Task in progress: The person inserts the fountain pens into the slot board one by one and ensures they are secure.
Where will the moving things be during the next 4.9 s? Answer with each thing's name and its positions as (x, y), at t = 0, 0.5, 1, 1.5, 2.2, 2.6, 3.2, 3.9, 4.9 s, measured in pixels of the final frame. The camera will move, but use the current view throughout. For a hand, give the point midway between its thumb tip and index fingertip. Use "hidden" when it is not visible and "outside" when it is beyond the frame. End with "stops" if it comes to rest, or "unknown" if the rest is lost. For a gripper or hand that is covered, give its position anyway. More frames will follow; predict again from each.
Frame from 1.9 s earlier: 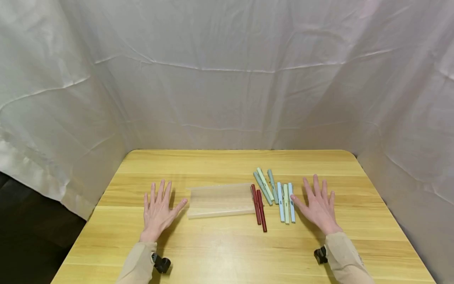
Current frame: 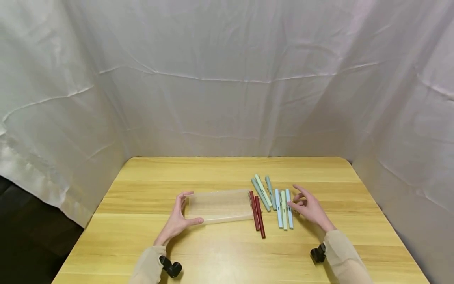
light blue fountain pen: (289, 209) (289, 209) (290, 209) (290, 210) (292, 211) (292, 210) (291, 207) (280, 199) (258, 191)
right hand: (292, 194) (291, 194) (289, 195) (289, 197) (292, 198) (292, 196) (293, 191) (282, 184) (261, 177)

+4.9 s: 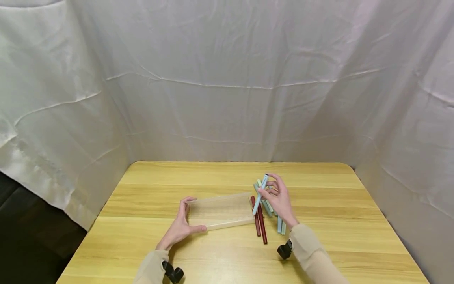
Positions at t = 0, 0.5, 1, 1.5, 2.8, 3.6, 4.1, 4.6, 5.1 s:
light blue fountain pen: (260, 195) (254, 196) (253, 196) (250, 200) stops
right hand: (263, 181) (256, 183) (253, 184) (249, 188) (248, 186) (250, 187) (272, 193) (291, 198) (290, 199)

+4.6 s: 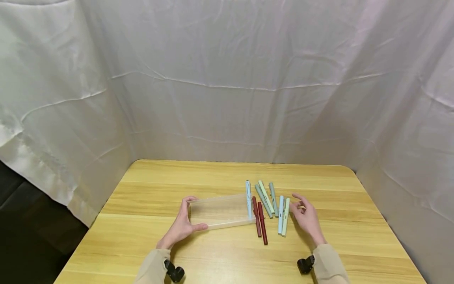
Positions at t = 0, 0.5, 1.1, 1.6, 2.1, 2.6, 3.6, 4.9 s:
light green fountain pen: (286, 217) (286, 217) (286, 220) (287, 220) (288, 221) (288, 221) (288, 216) (261, 198)
right hand: (292, 199) (291, 201) (289, 204) (289, 206) (289, 207) (289, 206) (290, 199) (262, 184)

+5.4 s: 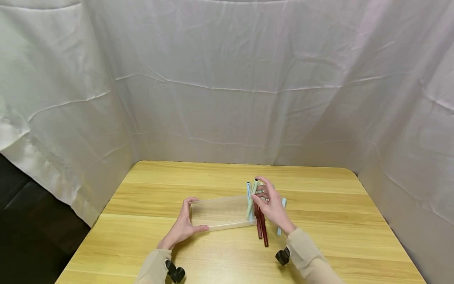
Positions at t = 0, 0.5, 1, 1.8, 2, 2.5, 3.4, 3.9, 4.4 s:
right hand: (254, 187) (248, 191) (245, 194) (244, 196) (244, 194) (243, 192) (242, 191) (243, 191) (247, 191)

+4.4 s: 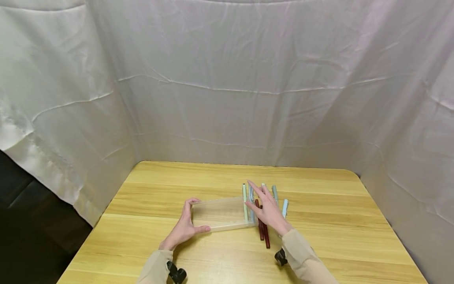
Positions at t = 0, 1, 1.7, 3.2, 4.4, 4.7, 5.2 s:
right hand: (248, 192) (289, 201) (287, 204) (287, 208) stops

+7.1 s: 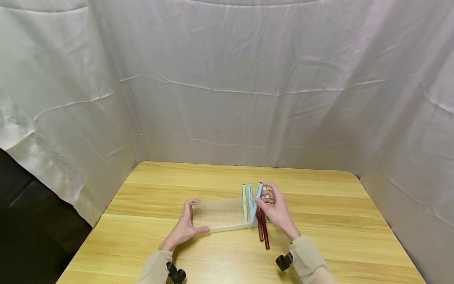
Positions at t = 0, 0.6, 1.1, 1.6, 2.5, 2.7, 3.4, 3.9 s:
light blue fountain pen: (256, 203) (249, 203) (244, 205) (242, 205) (239, 207) stops
right hand: (259, 193) (252, 194) (247, 197) (244, 197) (239, 197) (238, 198) (236, 195) (237, 193)

